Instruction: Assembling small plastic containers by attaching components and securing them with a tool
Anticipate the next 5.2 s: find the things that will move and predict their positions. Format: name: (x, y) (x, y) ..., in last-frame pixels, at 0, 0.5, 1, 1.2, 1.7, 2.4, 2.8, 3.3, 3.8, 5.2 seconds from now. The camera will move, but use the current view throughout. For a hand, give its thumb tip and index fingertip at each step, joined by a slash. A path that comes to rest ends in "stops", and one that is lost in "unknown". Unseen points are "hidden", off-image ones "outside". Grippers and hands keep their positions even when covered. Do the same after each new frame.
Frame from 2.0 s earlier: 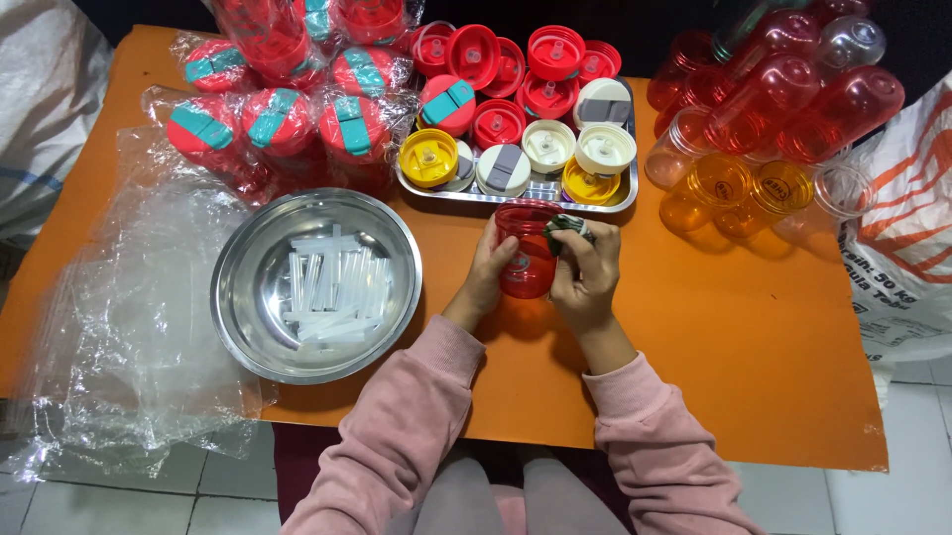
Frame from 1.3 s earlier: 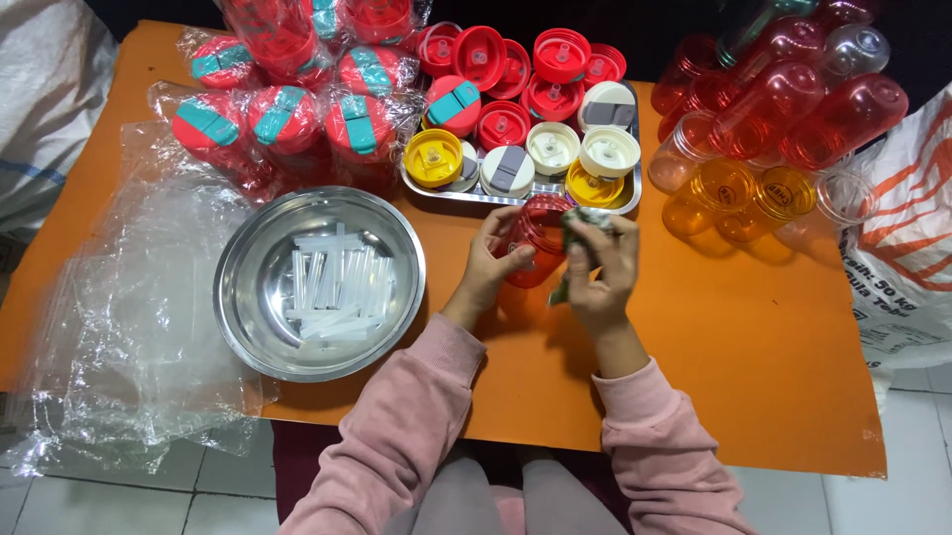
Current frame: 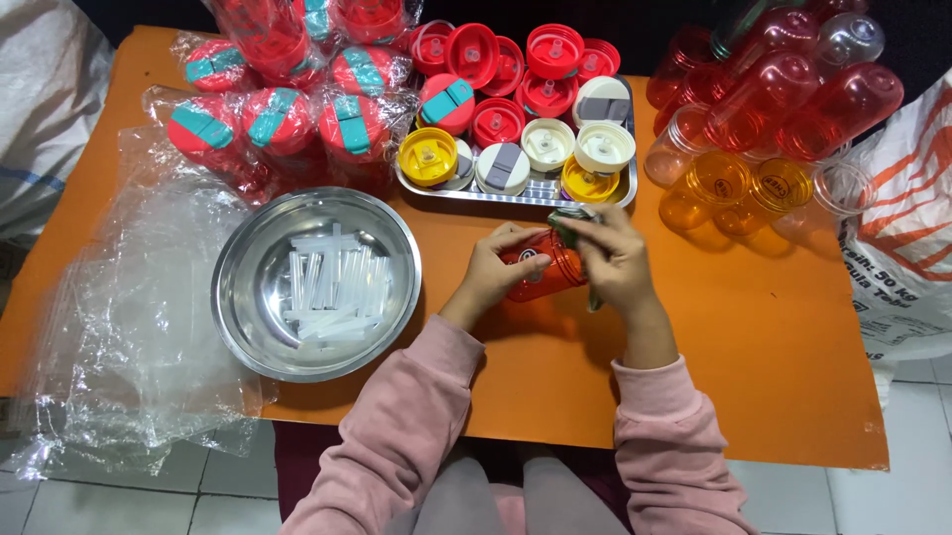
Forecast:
translucent red plastic cup: (541, 266) (528, 240) (510, 236) (506, 235) (491, 226) (493, 214) (492, 213) (510, 218) (514, 212) (499, 233)
green and white patterned cloth: (574, 230) (569, 232) (544, 228) (531, 238) (527, 240) (509, 247) (515, 245) (542, 236) (548, 276) (527, 239)
left hand: (550, 264)/(544, 232) (519, 226)/(518, 213) (480, 218)/(511, 214) (470, 213)/(514, 216) (453, 207)/(500, 210) (456, 208)/(503, 203) (451, 206)/(498, 200) (481, 211)/(514, 207) (508, 235)/(469, 193) (482, 218)/(495, 194)
right hand: (578, 236)/(561, 219) (574, 235)/(557, 228) (550, 244)/(533, 220) (539, 249)/(517, 234) (532, 248)/(519, 231) (520, 262)/(494, 257) (525, 255)/(506, 255) (549, 243)/(533, 234) (561, 233)/(587, 197) (517, 269)/(513, 222)

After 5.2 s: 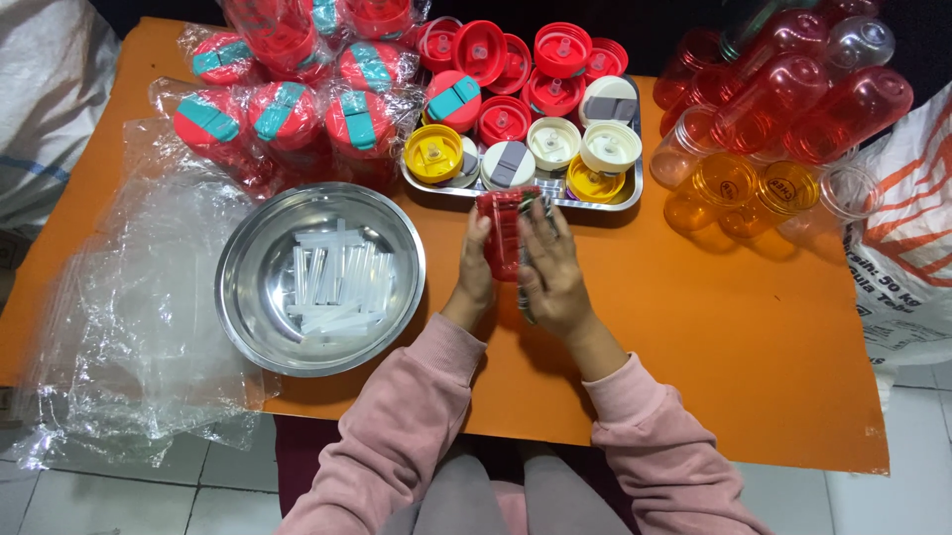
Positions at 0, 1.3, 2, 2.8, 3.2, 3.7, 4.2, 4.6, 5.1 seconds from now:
translucent red plastic cup: (504, 232) (502, 221) (501, 214) (521, 254) (504, 230) (508, 222) (502, 237) stops
green and white patterned cloth: (534, 238) (532, 227) (533, 225) (557, 279) (543, 282) (553, 268) (547, 270) (558, 280) (558, 280)
left hand: (488, 216)/(501, 192) (478, 211)/(504, 193) (496, 225)/(495, 186) (506, 254)/(526, 206) (499, 239)/(481, 196) (541, 244)/(475, 198) (511, 250)/(473, 220) (395, 282)/(369, 251) (372, 309)/(366, 279)
right hand: (523, 268)/(520, 221) (494, 267)/(508, 222) (497, 268)/(516, 221) (578, 236)/(519, 221) (555, 227)/(544, 270) (556, 236)/(558, 241) (568, 232)/(555, 245) (399, 279)/(399, 282) (379, 290)/(373, 266)

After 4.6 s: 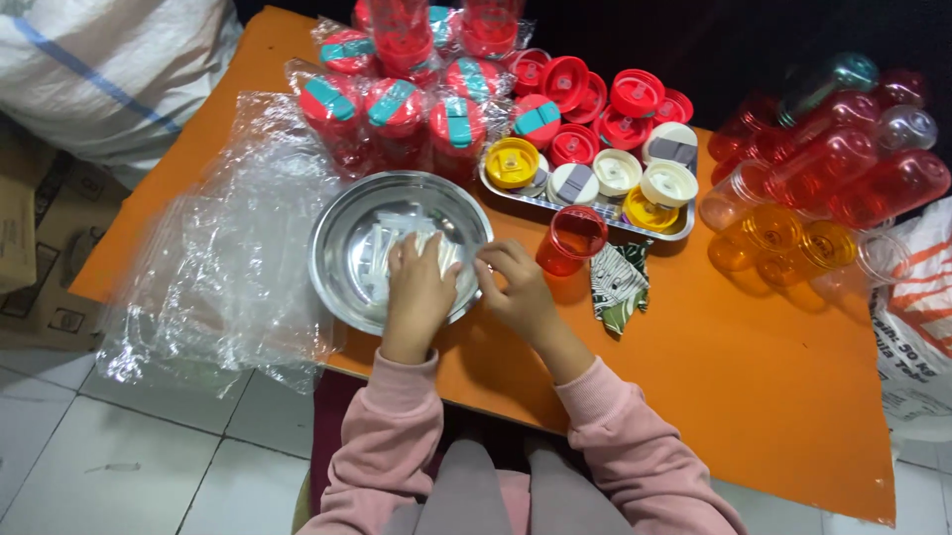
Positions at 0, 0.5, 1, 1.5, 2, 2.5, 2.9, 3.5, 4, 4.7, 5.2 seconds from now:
green and white patterned cloth: (619, 284) (619, 284) (619, 284) (619, 284) (619, 284) (605, 300) (625, 271) (623, 270) (664, 269) (599, 281) (633, 270)
short translucent straw: hidden hidden hidden (489, 251) (623, 238) (618, 248) (613, 249) hidden hidden (566, 258) hidden
left hand: (459, 267)/(440, 236) (427, 291)/(426, 263) (435, 279)/(412, 225) (493, 292)/(507, 282) (605, 261)/(610, 275) (594, 266)/(604, 287) (589, 264)/(595, 287) (606, 277)/(616, 289) (613, 279)/(612, 298) (571, 253)/(572, 264) (607, 298)/(605, 277)
right hand: (476, 261)/(475, 264) (435, 276)/(431, 253) (444, 245)/(426, 223) (504, 245)/(485, 233) (634, 250)/(630, 239) (607, 279)/(609, 266) (641, 262)/(618, 258) (627, 261)/(617, 256) (678, 260)/(658, 260) (590, 275)/(589, 269) (623, 265)/(627, 254)

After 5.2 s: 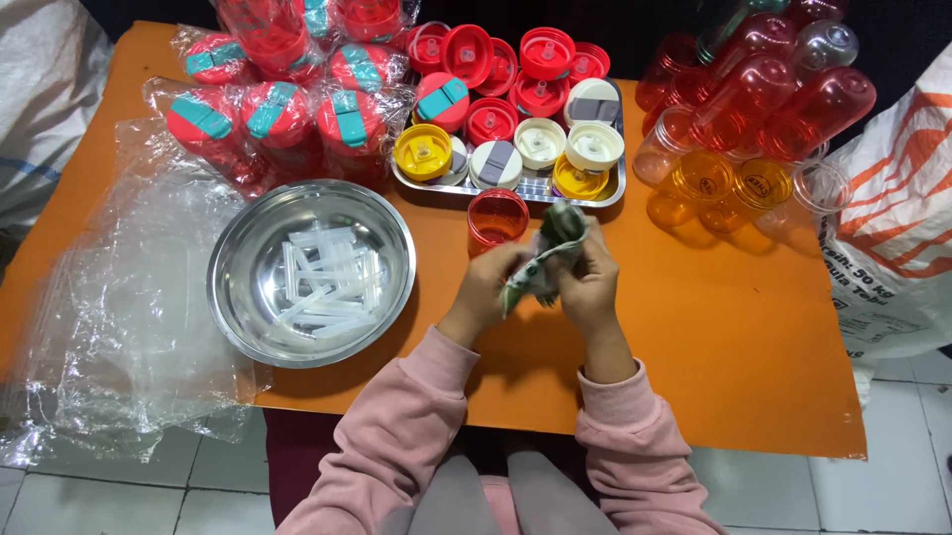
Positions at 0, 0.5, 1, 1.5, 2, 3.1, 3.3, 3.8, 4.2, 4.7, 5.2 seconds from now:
green and white patterned cloth: (544, 256) (528, 260) (557, 259) (556, 259) (549, 259) (544, 253) (547, 257) (529, 253) (514, 277) (563, 260) (552, 276)
left hand: (539, 283)/(537, 260) (528, 267)/(519, 274) (537, 269)/(525, 293) (532, 267)/(522, 278) (539, 264)/(527, 280) (522, 255)/(529, 246) (536, 262)/(543, 250) (493, 250)/(506, 261) (525, 263)/(522, 276) (529, 259)/(518, 291) (496, 244)/(507, 268)
right hand: (547, 246)/(550, 234) (525, 259)/(532, 247) (569, 245)/(564, 248) (564, 248)/(551, 248) (556, 243)/(550, 241) (544, 249)/(559, 232) (545, 249)/(550, 240) (534, 256)/(565, 228) (519, 260)/(523, 242) (590, 226)/(573, 235) (567, 241)/(553, 245)

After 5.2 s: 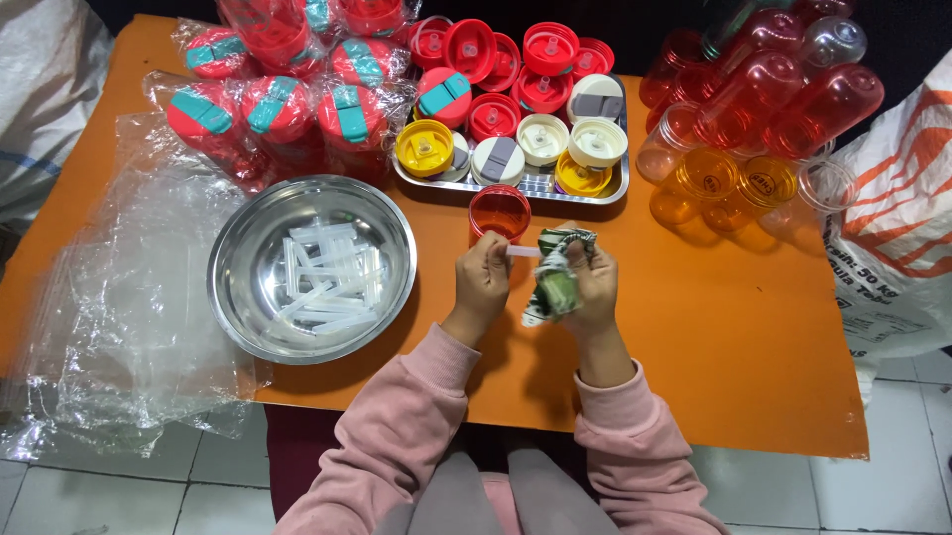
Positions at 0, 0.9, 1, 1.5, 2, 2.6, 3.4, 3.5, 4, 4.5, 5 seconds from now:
translucent red plastic cup: (500, 217) (500, 217) (500, 217) (500, 217) (500, 217) (524, 234) (535, 221) stops
green and white patterned cloth: (555, 273) (540, 253) (539, 254) (569, 255) (531, 252) (561, 272) stops
short translucent straw: (522, 251) (484, 234) (519, 234) (484, 225) (450, 216) (476, 252) (503, 292) stops
red lid with teal flap: (494, 117) (494, 117) (494, 117) (494, 117) (494, 117) (494, 117) (494, 117) (494, 117) (495, 120) (498, 111) (512, 154)
left hand: (498, 241)/(509, 265) (488, 238)/(510, 241) (532, 261)/(536, 256) (533, 265)/(531, 287) (455, 226)/(449, 217) (493, 258)/(482, 248) (487, 184)/(490, 183) (493, 186)/(496, 179) (500, 187)/(496, 173) (495, 186)/(492, 177) (468, 180)/(489, 151)
right hand: (570, 239)/(556, 242) (567, 238)/(550, 229) (547, 245)/(541, 229) (577, 234)/(566, 236) (533, 264)/(542, 213) (544, 261)/(547, 200) (565, 190)/(552, 177) (559, 170)/(541, 161) (520, 158)/(504, 149) (516, 132)/(514, 122) (538, 196)/(531, 191)

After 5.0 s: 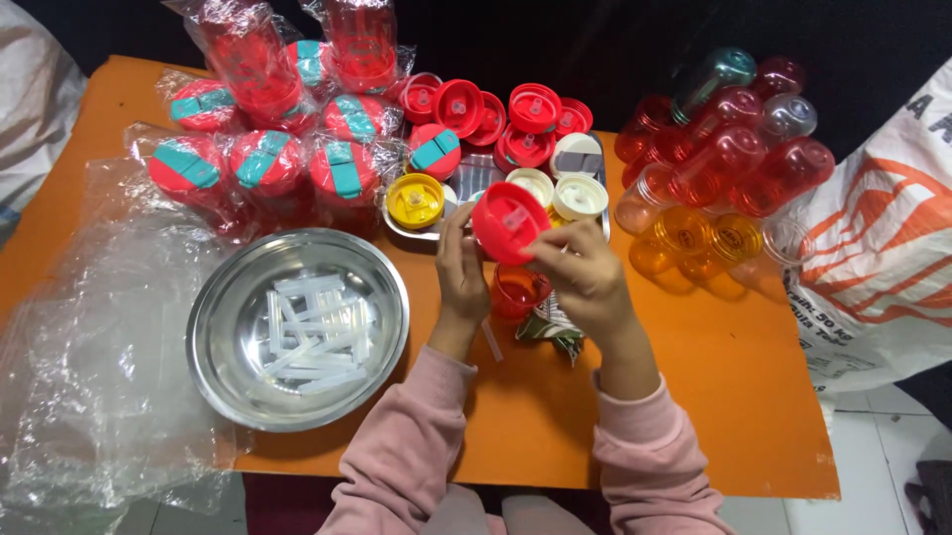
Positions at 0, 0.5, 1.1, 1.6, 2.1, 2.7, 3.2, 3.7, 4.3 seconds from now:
green and white patterned cloth: (553, 322) (553, 322) (585, 302) (569, 305) (530, 308) (527, 317) (514, 329) (511, 334) (547, 331)
red lid with teal flap: (510, 223) (461, 254) (475, 264) (503, 282) (509, 309) (507, 312) (500, 301) (495, 299) (511, 302)
left hand: (462, 240)/(480, 209) (410, 256)/(458, 223) (418, 252)/(470, 231) (459, 272)/(497, 247) (483, 327)/(508, 259) (478, 324)/(512, 263) (455, 282)/(502, 255) (438, 282)/(486, 250) (461, 254)/(512, 273)
right hand: (531, 257)/(525, 253) (586, 259)/(581, 252) (595, 283)/(602, 279) (580, 298)/(585, 289) (535, 318)/(525, 284) (529, 319)/(521, 295) (517, 328)/(512, 318) (513, 333)/(504, 312) (571, 332)/(558, 305)

